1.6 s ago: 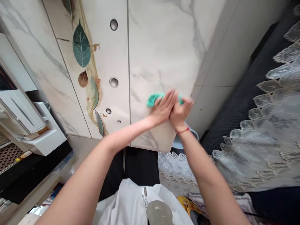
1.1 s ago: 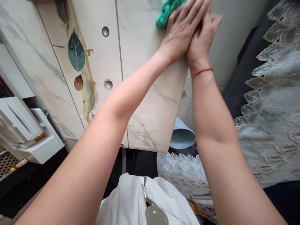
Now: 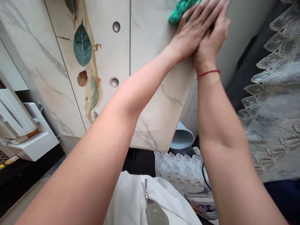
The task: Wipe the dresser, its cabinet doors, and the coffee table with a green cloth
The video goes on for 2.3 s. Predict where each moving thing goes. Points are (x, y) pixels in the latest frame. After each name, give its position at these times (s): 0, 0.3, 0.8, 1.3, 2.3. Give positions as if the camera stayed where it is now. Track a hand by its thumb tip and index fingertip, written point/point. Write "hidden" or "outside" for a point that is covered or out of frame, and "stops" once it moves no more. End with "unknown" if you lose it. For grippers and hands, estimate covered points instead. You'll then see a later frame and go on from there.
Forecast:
green cloth: (185, 10) (171, 98) (166, 107) (163, 12) (120, 41)
left hand: (211, 24)/(204, 16) (179, 110)/(188, 101) (157, 117)/(168, 106) (164, 35)/(165, 21) (111, 40)/(116, 23)
right hand: (209, 22)/(223, 6) (182, 106)/(187, 99) (165, 109)/(168, 102) (166, 13)/outside (120, 21)/(127, 8)

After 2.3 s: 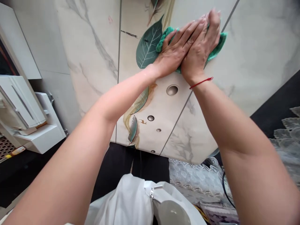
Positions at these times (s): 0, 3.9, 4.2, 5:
green cloth: (191, 44) (76, 12) (88, 93) (121, 141)
left hand: (190, 42)/(201, 22) (69, 17)/(74, 13) (85, 95)/(83, 92) unknown
right hand: (206, 20)/(216, 6) (56, 16)/(66, 21) (82, 95)/(80, 90) (116, 147)/(112, 145)

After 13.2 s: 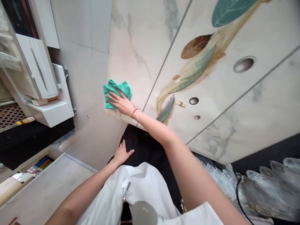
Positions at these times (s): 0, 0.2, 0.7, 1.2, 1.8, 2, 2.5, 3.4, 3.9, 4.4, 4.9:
green cloth: (117, 93) (224, 94) (131, 93) (226, 133) (117, 108) (119, 111) (211, 150) (152, 128) (187, 137) (206, 145) (228, 154)
left hand: (132, 150)/(124, 140) (135, 148)/(127, 139) (131, 145)/(124, 137) (138, 155)/(128, 147) (124, 150)/(122, 144) (136, 142)/(136, 137) (146, 154)/(148, 149) (144, 149)/(144, 144) (147, 152)/(148, 146) (142, 148)/(144, 144) (146, 144)/(145, 139)
right hand: (119, 99)/(109, 97) (196, 110)/(200, 97) (125, 101)/(122, 90) (202, 139)/(204, 126) (112, 117)/(107, 110) (120, 122)/(115, 119) (191, 146)/(191, 142) (153, 132)/(149, 126) (176, 135)/(181, 132) unknown

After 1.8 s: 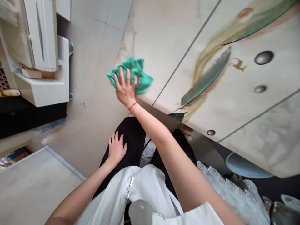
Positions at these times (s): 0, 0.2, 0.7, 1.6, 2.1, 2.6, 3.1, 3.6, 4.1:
green cloth: (130, 75) (131, 80) (263, 152) (175, 110) (221, 131) (249, 146) (281, 164) (265, 131) (138, 93)
left hand: (124, 142)/(123, 134) (141, 134)/(142, 128) (152, 152)/(155, 146) (148, 146)/(150, 140) (152, 150)/(155, 143) (147, 145)/(149, 140) (152, 140)/(151, 134) (152, 148)/(154, 141) (153, 145)/(154, 141)
right hand: (120, 87)/(115, 75) (130, 97)/(122, 93) (220, 146)/(220, 142) (174, 117)/(170, 107) (200, 129)/(209, 124) unknown

